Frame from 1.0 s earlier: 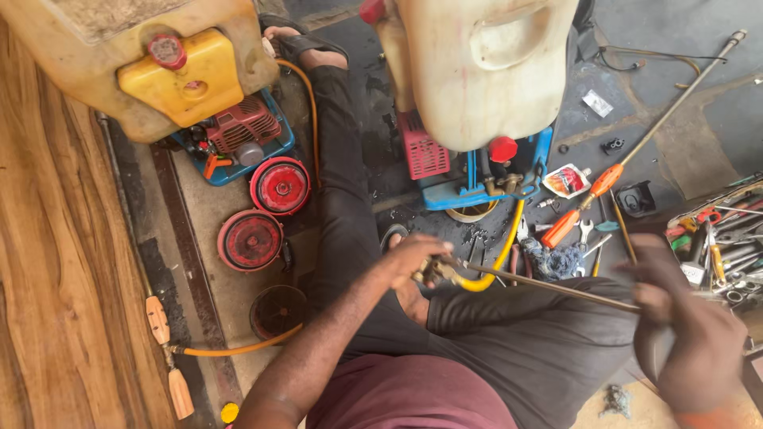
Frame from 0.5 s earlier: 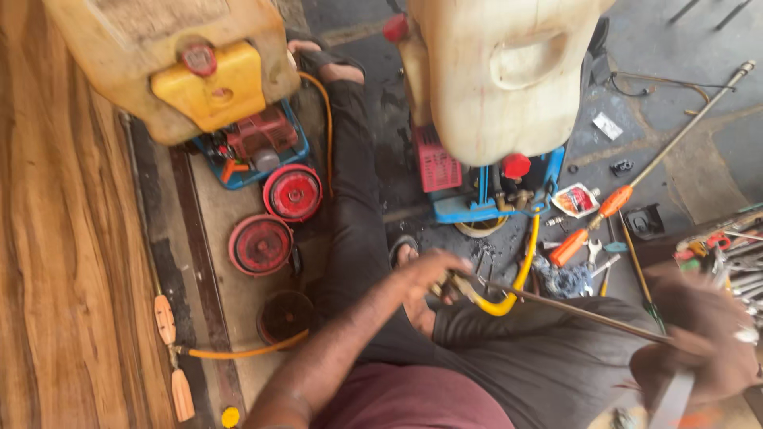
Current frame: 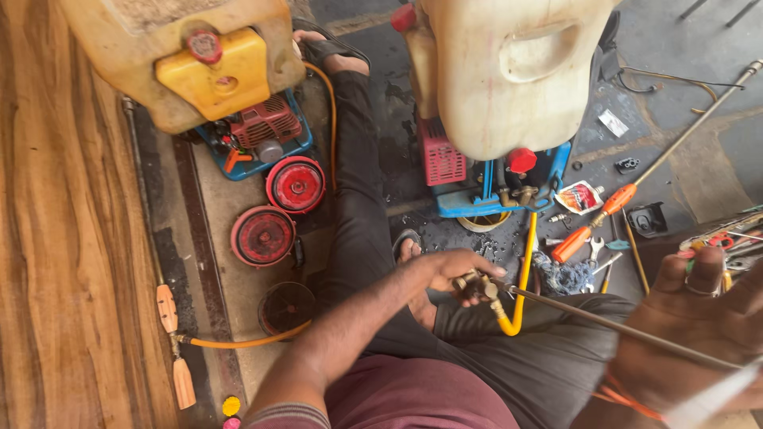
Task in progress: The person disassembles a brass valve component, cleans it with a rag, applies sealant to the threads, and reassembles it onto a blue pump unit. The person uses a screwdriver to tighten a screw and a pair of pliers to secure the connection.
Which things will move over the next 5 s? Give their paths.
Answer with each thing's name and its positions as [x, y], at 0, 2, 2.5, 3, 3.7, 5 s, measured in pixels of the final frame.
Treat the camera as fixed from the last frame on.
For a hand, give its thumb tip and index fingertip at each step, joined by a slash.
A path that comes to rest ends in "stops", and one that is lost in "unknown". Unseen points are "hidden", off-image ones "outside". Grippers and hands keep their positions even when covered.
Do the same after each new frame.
brass valve assembly: [479, 287] [465, 260] [469, 263] [469, 275] [459, 271] [465, 298]
yellow hose: [522, 286] [514, 233] [515, 239] [515, 251] [512, 255] [503, 286]
metal T-handle socket wrench: [632, 332] hidden [562, 299] [576, 319] [560, 316] [533, 346]
left hand: [503, 276]/[494, 298] [465, 245]/[475, 251] [464, 239]/[476, 244] [464, 250]/[475, 256] [456, 249]/[465, 254] [482, 294]/[485, 302]

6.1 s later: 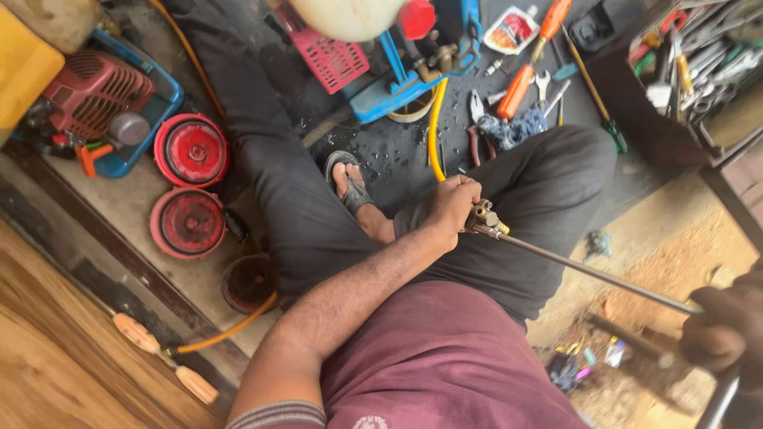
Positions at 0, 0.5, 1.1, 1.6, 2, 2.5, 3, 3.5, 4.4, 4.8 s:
brass valve assembly: [484, 219] [502, 228] [379, 208] [387, 213] [394, 181] [421, 179] [453, 197] [473, 299] [460, 255] [446, 230]
yellow hose: [433, 133] [430, 136] [453, 155] [433, 156] [421, 133] [433, 128] [449, 134] [450, 188] [418, 167] [405, 150]
metal T-handle socket wrench: [602, 276] [633, 282] [632, 192] [631, 145] [615, 145] [587, 146] stops
left hand: [474, 193]/[473, 193] [489, 197]/[487, 198] [339, 170]/[377, 182] [328, 182]/[370, 185] [337, 167]/[381, 159] [367, 171]/[397, 157] [418, 185]/[438, 173] [468, 310]/[486, 307] [473, 268]/[478, 254] [452, 233]/[462, 206]
right hand: [658, 347]/[677, 292] [643, 301]/[654, 263] [655, 136]/[634, 153] [586, 126]/[574, 148] [561, 151]/[566, 142] [415, 211]/[425, 157] [444, 228]/[444, 177] [494, 324]/[459, 285] [486, 285]/[472, 229] [452, 267]/[483, 210]

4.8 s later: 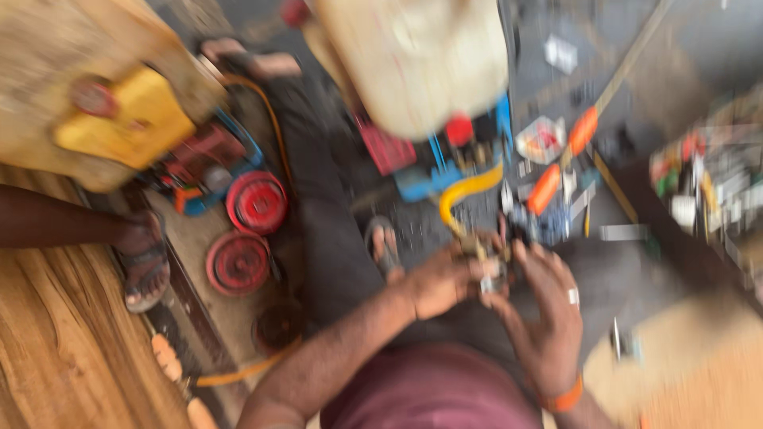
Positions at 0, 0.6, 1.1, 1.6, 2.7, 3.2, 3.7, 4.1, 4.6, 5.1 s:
brass valve assembly: [485, 262] [484, 238] [486, 233] [467, 223] [505, 241] [491, 263] [497, 270] [494, 273] [489, 268] [494, 276]
yellow hose: [459, 191] [480, 177] [482, 182] [448, 177] [487, 181] [467, 193] [465, 194] [468, 197] [461, 194] [468, 195]
red and white spouted grease pouch: [540, 141] [540, 141] [540, 141] [540, 141] [561, 222] [525, 263] [524, 261] [521, 275] [519, 266] [521, 273]
small white screw cap: [565, 115] [565, 115] [565, 115] [565, 115] [572, 187] [533, 239] [542, 246] [545, 261] [544, 254] [540, 254]
left hand: [490, 266]/[501, 247] [483, 234]/[500, 226] [491, 238]/[508, 234] [480, 234]/[479, 228] [514, 251]/[525, 238] [506, 280]/[512, 278] [505, 293]/[506, 289] [500, 296]/[501, 293] [499, 291]/[498, 289] [500, 302]/[499, 299]
right hand: [486, 296]/[521, 247] [480, 282]/[515, 238] [486, 272]/[515, 229] [520, 222]/[515, 205] [577, 254]/[575, 250] [524, 287]/[521, 282] [519, 285]/[516, 277] [513, 298]/[510, 276] [510, 283]/[506, 267] [510, 281]/[504, 276]

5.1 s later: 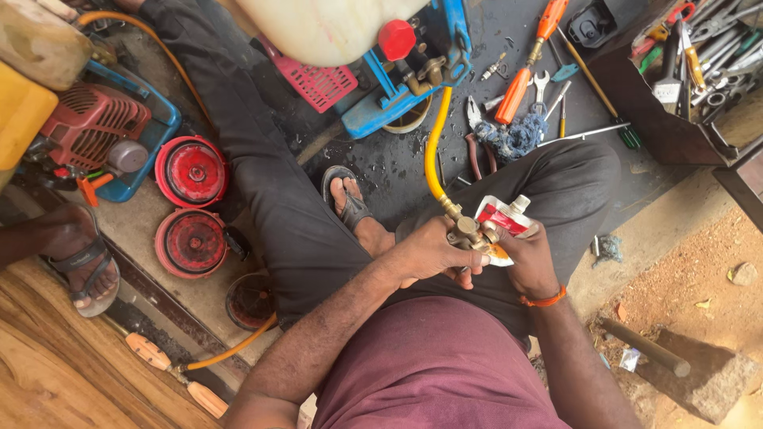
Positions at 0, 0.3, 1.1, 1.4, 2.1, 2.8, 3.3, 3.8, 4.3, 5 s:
brass valve assembly: [472, 232] [463, 229] [466, 233] [465, 233] [465, 246] [461, 254] [444, 230] [435, 221] [451, 229] [440, 246]
yellow hose: [433, 143] [424, 143] [421, 145] [419, 142] [430, 150] [426, 157] [408, 153] [400, 151] [402, 152] [412, 153]
red and white spouted grease pouch: [501, 228] [497, 230] [495, 228] [491, 224] [494, 229] [487, 239] [476, 234] [475, 224] [476, 229] [465, 258]
small white screw cap: [521, 204] [522, 206] [517, 210] [509, 202] [513, 204] [502, 219] [479, 212] [481, 198] [484, 200] [480, 232]
left hand: [481, 261]/[481, 255] [474, 258]/[472, 252] [480, 253]/[480, 250] [479, 257]/[474, 253] [479, 268]/[468, 252] [475, 278]/[465, 266] [458, 248]/[460, 239] [457, 239]/[457, 235] [467, 250]/[463, 248] [452, 270]/[449, 264]
right hand: [491, 229]/[484, 224] [495, 234]/[487, 222] [484, 236]/[477, 232] [485, 232]/[477, 223] [498, 228]/[484, 230] [473, 233]/[463, 227] [468, 235]/[474, 223] [481, 220]/[478, 218] [478, 227]/[470, 219] [476, 236]/[478, 238]

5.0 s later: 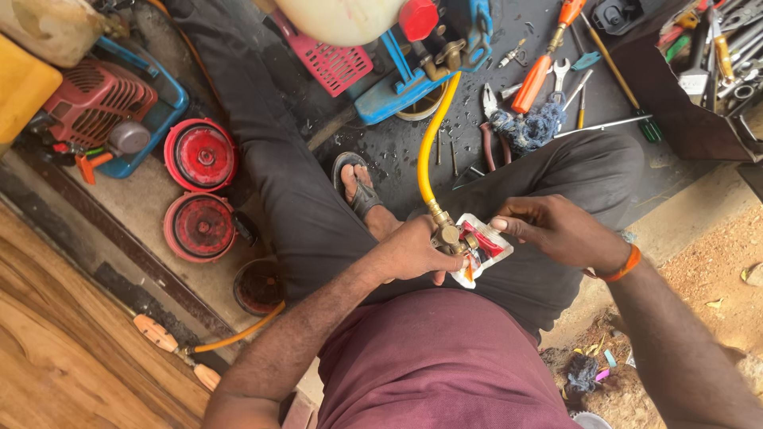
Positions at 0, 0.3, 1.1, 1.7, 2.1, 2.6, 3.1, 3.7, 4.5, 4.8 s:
brass valve assembly: [452, 237] [452, 241] [447, 243] [448, 230] [439, 212] [452, 213] [449, 213] [448, 214] [442, 204] [450, 210]
yellow hose: [427, 141] [432, 141] [428, 141] [418, 138] [407, 129] [406, 132] [404, 137] [407, 136] stops
red and white spouted grease pouch: [479, 250] [475, 254] [475, 255] [480, 239] [479, 244] [479, 233] [480, 236] stops
left hand: [464, 262]/[461, 256] [462, 271]/[458, 266] [458, 272]/[453, 267] [464, 255]/[461, 244] [457, 238]/[461, 225] [472, 233]/[469, 229] [471, 230]/[472, 230] [472, 231]/[473, 231] [461, 221]/[467, 223] [470, 225]/[474, 229]
right hand: [491, 228]/[492, 231] [503, 251]/[489, 231] [501, 240]/[500, 233] [481, 234]/[473, 227] [478, 236]/[472, 233] [478, 225]/[470, 223] [484, 229]/[481, 221] [482, 230]/[477, 223] [475, 241]/[471, 225] [476, 241]/[471, 240]

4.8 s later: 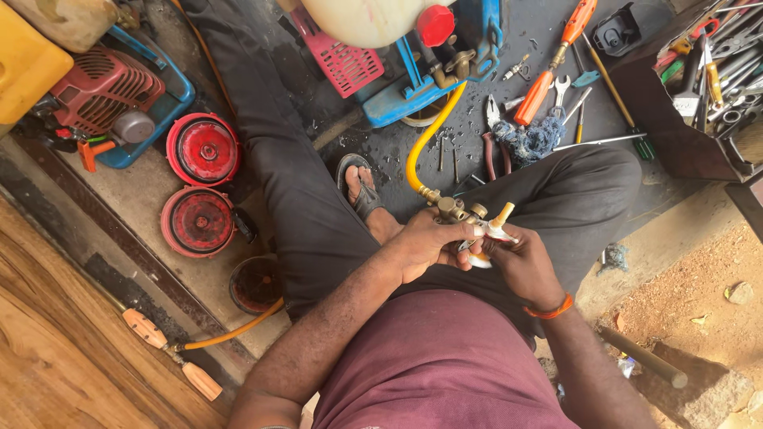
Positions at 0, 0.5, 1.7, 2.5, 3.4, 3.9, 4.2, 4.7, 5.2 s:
brass valve assembly: [457, 212] [459, 211] [460, 222] [464, 218] [462, 221] [466, 226] [470, 224] [469, 221] [462, 223]
small white screw cap: hidden hidden hidden hidden [545, 220] [515, 235] [506, 239] hidden hidden
left hand: [476, 227]/[480, 232] [478, 228]/[483, 232] [483, 242]/[483, 239] [485, 238]/[484, 240] [481, 242]/[479, 243] [483, 246]/[480, 247] [485, 243]/[482, 244] [484, 240]/[482, 239] [475, 240]/[473, 237]
right hand: [479, 245]/[474, 244] [484, 236]/[485, 224] [504, 250]/[508, 203] [502, 247]/[511, 215] [563, 227]/[551, 187] [521, 248]/[530, 179] [503, 248]/[513, 183] [503, 242]/[522, 174] [495, 239]/[510, 176]

